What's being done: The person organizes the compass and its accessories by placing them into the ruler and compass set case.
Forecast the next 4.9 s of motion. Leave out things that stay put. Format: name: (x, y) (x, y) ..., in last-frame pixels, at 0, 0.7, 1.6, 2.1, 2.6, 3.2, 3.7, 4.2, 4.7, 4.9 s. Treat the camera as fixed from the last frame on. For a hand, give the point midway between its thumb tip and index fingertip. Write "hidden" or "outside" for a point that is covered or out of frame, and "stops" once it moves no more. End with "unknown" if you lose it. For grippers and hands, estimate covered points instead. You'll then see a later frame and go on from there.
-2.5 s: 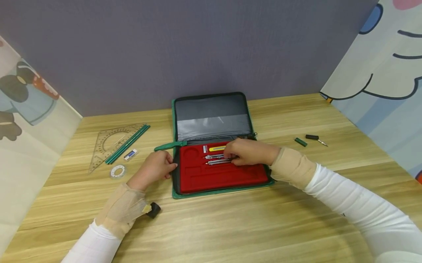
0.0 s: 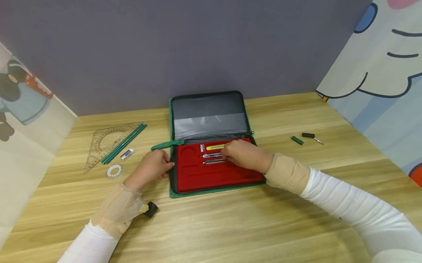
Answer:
silver drawing compass: (220, 161) (232, 161) stops
small green lead case: (297, 140) (297, 140) (296, 138) (296, 139) (284, 141) (262, 147) (243, 157) (228, 164) (223, 166) (222, 166)
right hand: (228, 160) (246, 157) (301, 139) (302, 142) (289, 144) (267, 149) (248, 159) (232, 166) (226, 168) (226, 168)

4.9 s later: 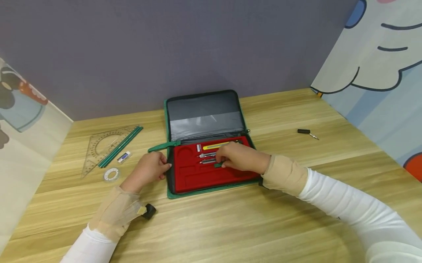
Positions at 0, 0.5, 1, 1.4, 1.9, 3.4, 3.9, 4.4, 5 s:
small black lead case: (303, 131) (303, 131) (303, 131) (303, 131) (303, 131) (303, 130) (295, 132) (275, 136) (258, 141)
right hand: (222, 167) (222, 168) (222, 167) (229, 164) (253, 156) (306, 132) (299, 134) (279, 138) (262, 142)

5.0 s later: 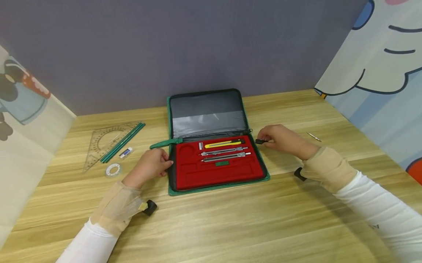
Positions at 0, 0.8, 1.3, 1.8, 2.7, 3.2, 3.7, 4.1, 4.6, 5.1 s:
small black lead case: (260, 141) (231, 154) (212, 163) (206, 165) stops
right hand: (264, 142) (229, 160) (214, 167) (209, 168) (209, 167) (233, 155) (277, 142) (305, 131) (318, 138) (313, 141)

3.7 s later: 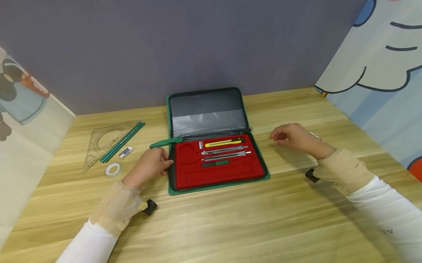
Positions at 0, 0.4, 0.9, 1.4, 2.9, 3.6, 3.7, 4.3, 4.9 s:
small metal compass needle: (316, 136) (315, 135) (313, 134) (309, 136) (259, 153) (243, 158) stops
right hand: (277, 141) (305, 130) (319, 137) (314, 140) (270, 156) (253, 159) (252, 159) (249, 160) (252, 148)

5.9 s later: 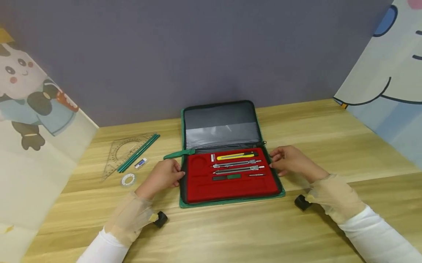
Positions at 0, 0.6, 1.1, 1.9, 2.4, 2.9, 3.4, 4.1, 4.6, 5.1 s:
small white tape roll: (129, 180) (129, 180) (129, 180) (133, 176) (153, 163) (181, 158) (197, 159) (203, 160) stops
left hand: (183, 175) (185, 172) (146, 161) (134, 179) (157, 165) (184, 160) (202, 159) (209, 160) stops

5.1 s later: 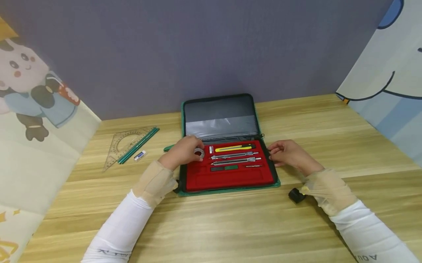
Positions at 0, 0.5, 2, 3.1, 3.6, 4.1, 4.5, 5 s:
white and blue eraser: (140, 156) (140, 156) hidden (143, 152) (154, 151) (176, 154) (189, 161) (198, 166)
left hand: (205, 154) (205, 155) (162, 148) (142, 155) (155, 153) (177, 157) (189, 163) (198, 168)

